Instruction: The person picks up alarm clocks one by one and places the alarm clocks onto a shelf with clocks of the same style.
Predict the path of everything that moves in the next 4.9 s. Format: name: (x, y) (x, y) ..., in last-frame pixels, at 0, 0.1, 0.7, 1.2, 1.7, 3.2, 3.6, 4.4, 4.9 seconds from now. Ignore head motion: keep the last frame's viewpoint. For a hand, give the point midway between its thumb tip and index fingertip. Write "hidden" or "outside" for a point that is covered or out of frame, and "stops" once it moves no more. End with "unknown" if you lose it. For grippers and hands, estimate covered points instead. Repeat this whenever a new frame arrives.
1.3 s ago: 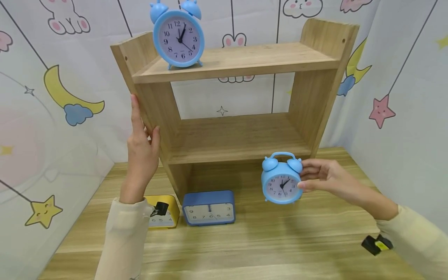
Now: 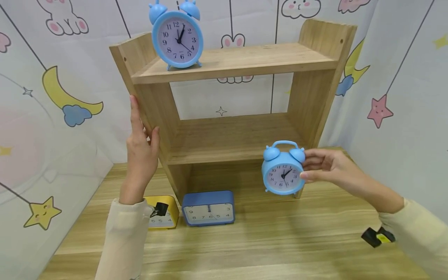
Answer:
light blue round twin-bell alarm clock: (283, 173) (284, 172) (285, 162) (285, 159) (284, 156) (285, 142) (287, 131) (290, 115) (293, 105)
right hand: (293, 167) (294, 165) (296, 157) (297, 155) (297, 151) (299, 138) (302, 127) (307, 110) (310, 100)

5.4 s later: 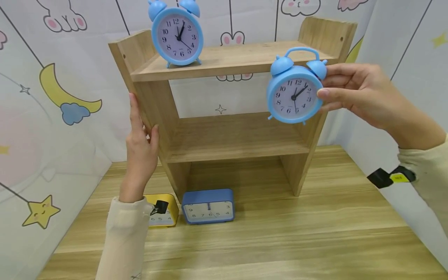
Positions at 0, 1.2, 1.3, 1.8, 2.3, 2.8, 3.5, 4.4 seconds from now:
light blue round twin-bell alarm clock: (295, 93) (301, 42) (301, 39) (299, 28) (290, 24) (284, 27) (281, 28) (280, 28)
right hand: (312, 88) (322, 34) (321, 31) (320, 13) (307, 7) (295, 14) (291, 17) (289, 19)

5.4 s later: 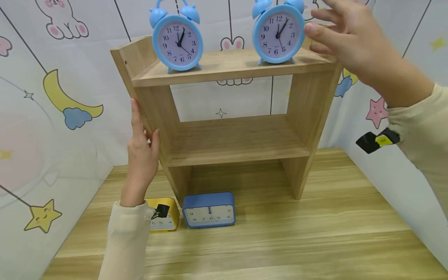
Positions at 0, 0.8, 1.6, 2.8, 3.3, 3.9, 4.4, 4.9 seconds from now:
right hand: (306, 14) (340, 40) (317, 122) (256, 179) (242, 194) (230, 200) (227, 203) (226, 202)

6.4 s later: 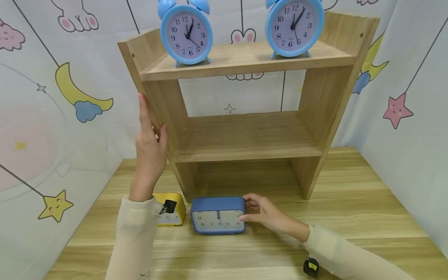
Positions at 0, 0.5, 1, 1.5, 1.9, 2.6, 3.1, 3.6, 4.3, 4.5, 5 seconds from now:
dark blue rectangular alarm clock: (218, 216) (219, 216) (219, 210) (219, 209) (219, 206) (216, 203) (215, 197) (214, 191) (214, 177) (213, 173) (210, 164)
right hand: (235, 208) (237, 207) (238, 202) (239, 200) (240, 197) (238, 193) (238, 187) (236, 182) (237, 168) (237, 165) (235, 155)

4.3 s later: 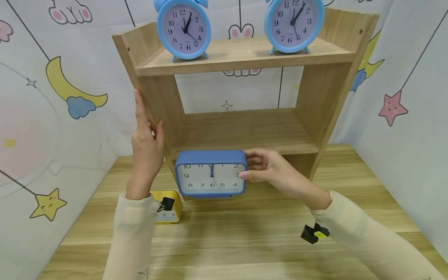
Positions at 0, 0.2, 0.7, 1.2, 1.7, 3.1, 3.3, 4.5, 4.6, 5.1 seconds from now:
dark blue rectangular alarm clock: (211, 174) (211, 170) (208, 161) (206, 152) (207, 140) (200, 128) stops
right hand: (235, 166) (235, 162) (233, 152) (233, 142) (235, 130) (223, 119) stops

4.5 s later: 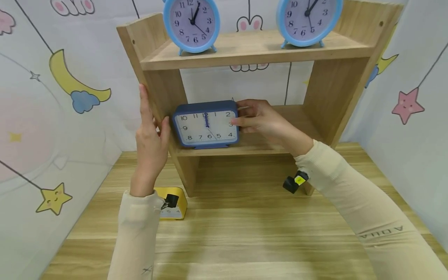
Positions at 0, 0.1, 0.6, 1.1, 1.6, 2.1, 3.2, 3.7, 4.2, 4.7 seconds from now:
right hand: (228, 116) (228, 116) (229, 116) (231, 118) (241, 116) (246, 141) (230, 190) (219, 194) (208, 195) (201, 196)

